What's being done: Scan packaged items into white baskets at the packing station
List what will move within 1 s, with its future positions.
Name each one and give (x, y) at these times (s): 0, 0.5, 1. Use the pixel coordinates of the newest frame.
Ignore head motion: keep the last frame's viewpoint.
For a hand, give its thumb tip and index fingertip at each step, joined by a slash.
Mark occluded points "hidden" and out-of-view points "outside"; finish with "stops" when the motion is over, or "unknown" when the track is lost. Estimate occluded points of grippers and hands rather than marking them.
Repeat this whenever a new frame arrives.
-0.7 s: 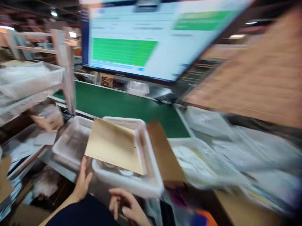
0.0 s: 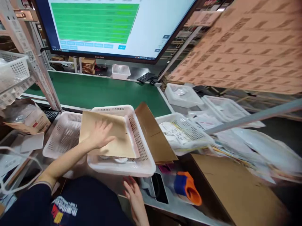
flat tan paper envelope: (109, 134) (105, 137) (76, 86)
left hand: (109, 138)/(107, 126) (104, 157)/(113, 141) (69, 114)/(69, 108)
right hand: (124, 182)/(127, 177) (118, 170)/(117, 172) (116, 172)/(116, 172)

